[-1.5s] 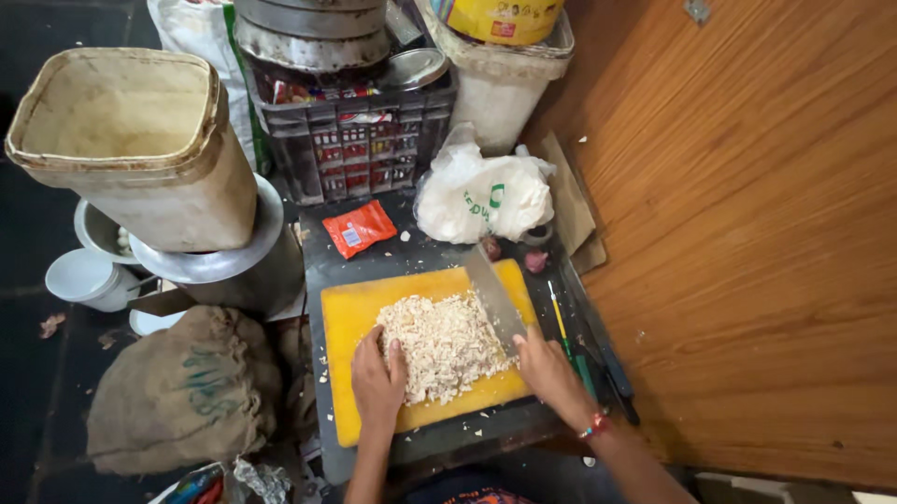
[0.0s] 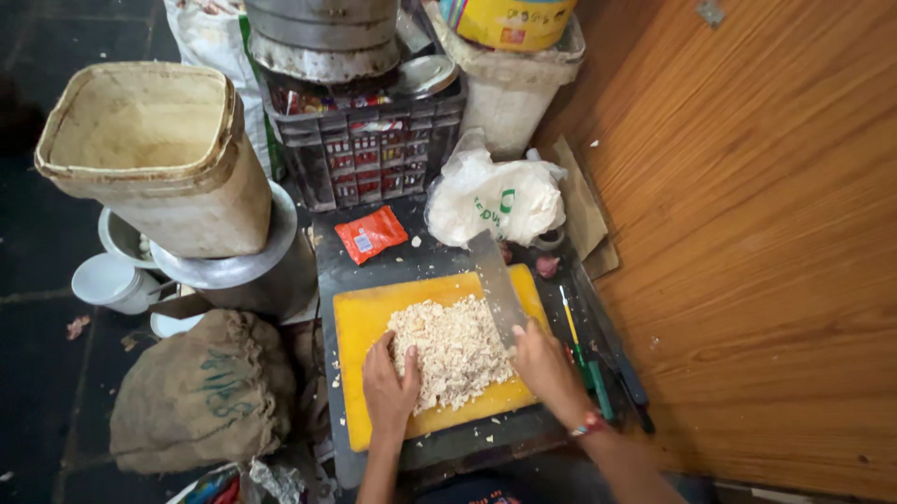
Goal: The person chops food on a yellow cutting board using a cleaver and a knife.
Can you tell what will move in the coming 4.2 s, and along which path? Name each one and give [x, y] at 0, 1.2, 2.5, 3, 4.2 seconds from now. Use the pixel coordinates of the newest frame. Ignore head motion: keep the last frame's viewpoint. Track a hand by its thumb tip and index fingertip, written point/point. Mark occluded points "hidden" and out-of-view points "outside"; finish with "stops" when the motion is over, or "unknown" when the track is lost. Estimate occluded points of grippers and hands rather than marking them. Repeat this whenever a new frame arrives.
steel cleaver: [498, 288] [482, 305] [487, 310] [498, 296] [501, 315]
right hand: [519, 334]/[526, 339] [504, 345]/[512, 347] [514, 344]/[520, 344] [519, 343]/[528, 346] [519, 350]/[529, 352]

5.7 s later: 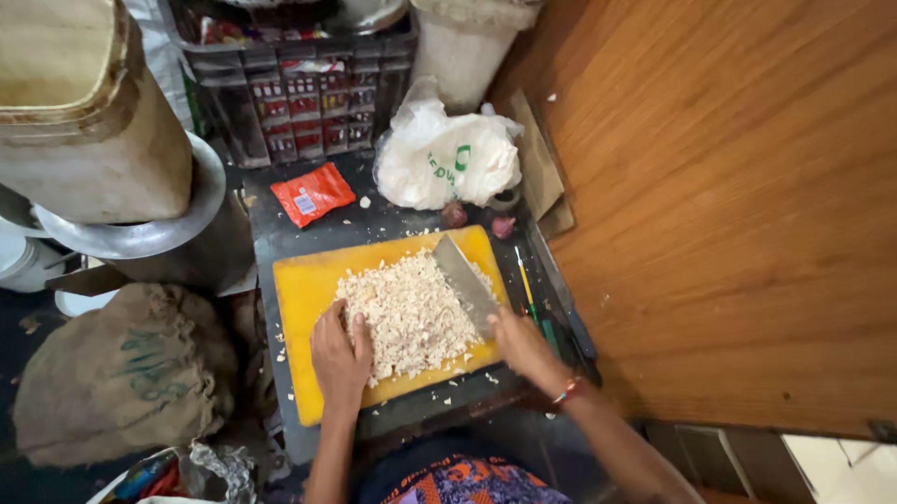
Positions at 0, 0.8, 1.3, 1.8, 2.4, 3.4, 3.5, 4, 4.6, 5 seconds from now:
steel cleaver: [467, 286] [484, 267] [453, 265] [455, 284] [468, 280] [437, 283] [440, 267] [418, 282] [434, 286] [448, 268]
right hand: [491, 318]/[497, 320] [518, 314]/[525, 315] [485, 312]/[491, 313] [486, 315]/[493, 312] [496, 322]/[502, 322] [478, 314]/[485, 311] [477, 310]/[485, 303] [453, 313]/[465, 308] [474, 316]/[484, 313] [489, 310]/[499, 311]

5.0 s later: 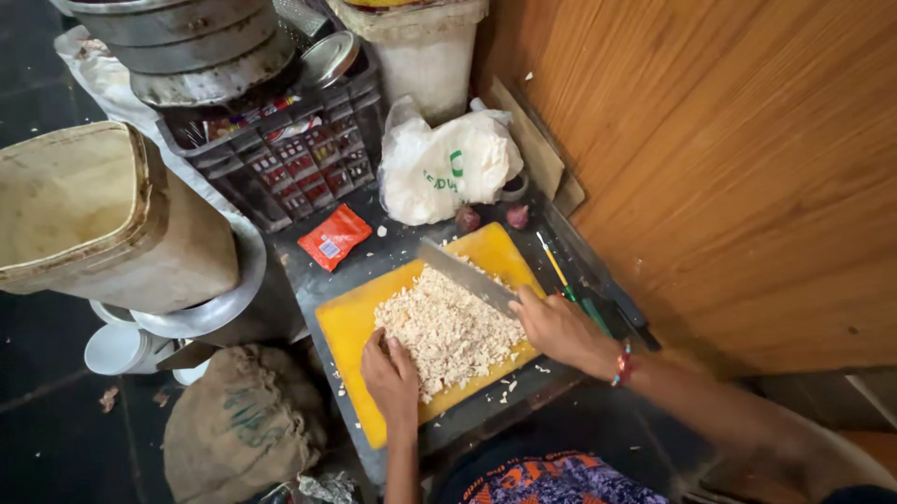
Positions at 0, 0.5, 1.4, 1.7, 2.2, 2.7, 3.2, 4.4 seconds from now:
steel cleaver: [468, 277] [449, 275] [520, 265] [556, 304] [556, 308] [558, 301] [523, 293] [513, 293]
left hand: [395, 345]/[382, 335] [392, 344]/[378, 334] [402, 342]/[381, 332] [470, 318]/[467, 314] [462, 316]/[459, 310] [460, 320]/[454, 312] [463, 332]/[463, 327] [335, 475]/[321, 483]
right hand: [517, 309]/[529, 307] [490, 312]/[500, 309] [546, 307]/[548, 316] [573, 344]/[579, 354] [580, 349]/[575, 347] [583, 341]/[579, 344] [545, 330]/[543, 331] [532, 325]/[540, 329]

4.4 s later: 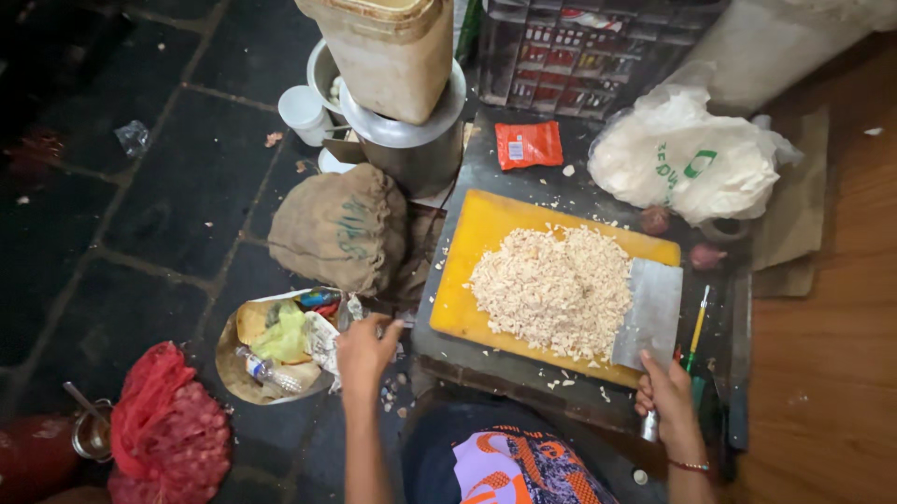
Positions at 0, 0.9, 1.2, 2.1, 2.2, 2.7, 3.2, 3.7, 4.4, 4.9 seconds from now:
steel cleaver: [649, 315] [683, 281] [595, 276] [622, 275] [603, 287] [606, 288] [619, 310] [688, 314] [585, 260] [546, 270]
left hand: [399, 323]/[383, 318] [483, 282]/[472, 263] [505, 276]/[484, 248] [495, 265]/[483, 246] [495, 265]/[483, 248] [501, 268]/[488, 250] [502, 269]/[490, 250] [506, 273]/[492, 251] [500, 270]/[484, 248] [471, 262]/[468, 241]
right hand: [643, 355]/[644, 364] [678, 345]/[693, 337] [610, 328]/[624, 328] [624, 337]/[635, 332] [614, 339]/[623, 346] [612, 342]/[625, 341] [624, 366]/[638, 365] [687, 374]/[701, 373] [623, 302]/[632, 300] [582, 310]/[592, 314]

